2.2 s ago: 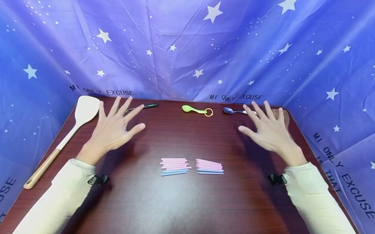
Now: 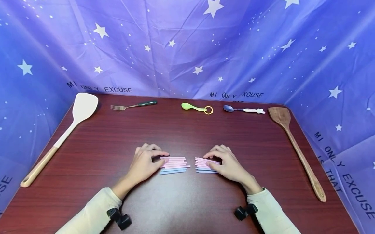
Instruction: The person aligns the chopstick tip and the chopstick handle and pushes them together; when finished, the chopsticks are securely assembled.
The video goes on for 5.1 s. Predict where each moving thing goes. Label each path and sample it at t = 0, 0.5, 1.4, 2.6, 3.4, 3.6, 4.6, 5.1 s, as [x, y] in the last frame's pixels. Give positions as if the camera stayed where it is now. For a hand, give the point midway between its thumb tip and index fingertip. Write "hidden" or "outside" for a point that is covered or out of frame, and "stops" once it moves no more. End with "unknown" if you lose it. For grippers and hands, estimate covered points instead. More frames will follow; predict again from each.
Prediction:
pink chopstick handle: [172, 157] [171, 158] [171, 155] [177, 151] stops
pink chopstick tip: [207, 160] [208, 160] [210, 158] [204, 151] [202, 151] stops
left hand: [170, 159] [169, 160] [169, 157] [175, 152] [176, 154] stops
right hand: [208, 162] [208, 162] [209, 159] [201, 153] [200, 153] [200, 153] stops

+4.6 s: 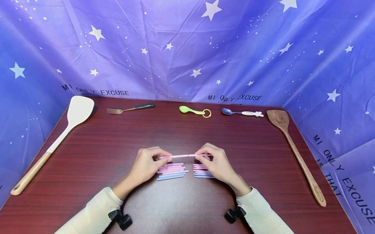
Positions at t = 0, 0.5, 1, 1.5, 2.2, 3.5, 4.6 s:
pink chopstick handle: [173, 157] [173, 157] [173, 157] [161, 152] [131, 128] [127, 126] [127, 127]
pink chopstick tip: [200, 155] [198, 157] [199, 157] [189, 151] [154, 121] [147, 118] [147, 118]
left hand: [174, 159] [173, 160] [174, 160] [160, 154] [132, 129] [125, 126] [169, 164]
right hand: [198, 157] [196, 159] [196, 159] [205, 156] [210, 166] stops

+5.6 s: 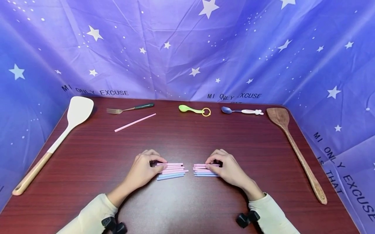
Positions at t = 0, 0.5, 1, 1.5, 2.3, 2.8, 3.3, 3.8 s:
pink chopstick handle: [170, 164] [169, 157] [171, 148] [173, 150] [174, 152] [174, 154] [173, 152] [173, 151]
pink chopstick tip: [207, 164] [207, 160] [203, 153] [201, 152] stops
left hand: [168, 166] [168, 159] [169, 150] [171, 152] [173, 154] [174, 157] [173, 155] [172, 154]
right hand: [209, 167] [209, 162] [205, 154] stops

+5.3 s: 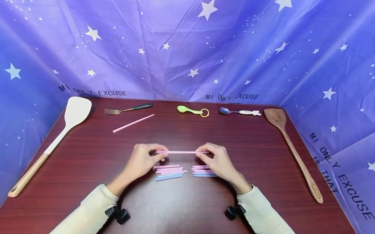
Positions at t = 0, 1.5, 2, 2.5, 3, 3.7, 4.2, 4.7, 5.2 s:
pink chopstick handle: [169, 152] [125, 132] stops
pink chopstick tip: [196, 152] [147, 122] stops
left hand: [170, 154] [124, 132] [124, 132] [124, 132] [124, 131] [162, 157] [170, 170] stops
right hand: [199, 155] [206, 167] stops

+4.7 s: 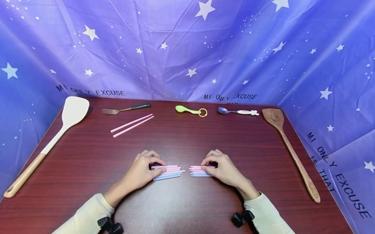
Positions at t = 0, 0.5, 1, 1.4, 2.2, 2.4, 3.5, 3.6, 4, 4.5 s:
pink chopstick handle: [165, 166] [164, 167] [163, 163] [166, 159] [169, 159] stops
pink chopstick tip: [203, 166] [203, 167] [203, 166] [201, 161] [196, 160] stops
left hand: [168, 170] [168, 169] [167, 164] [169, 160] [173, 161] stops
right hand: [204, 168] [205, 169] [205, 167] [203, 163] [198, 162] stops

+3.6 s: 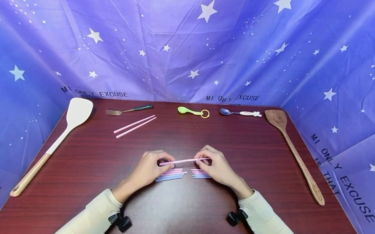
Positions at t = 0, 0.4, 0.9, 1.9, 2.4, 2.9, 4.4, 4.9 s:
pink chopstick handle: [172, 162] [172, 161] [172, 161] [172, 162] [164, 157] [143, 145] [130, 135] [129, 135]
pink chopstick tip: [197, 159] [197, 159] [197, 159] [197, 160] [191, 153] [168, 137] [149, 125] [149, 125]
left hand: [176, 165] [176, 165] [176, 163] [177, 164] [168, 158] [147, 145] [131, 136] [132, 135]
right hand: [198, 162] [198, 162] [198, 162] [197, 163] [202, 155] [206, 162] [205, 174] [206, 173]

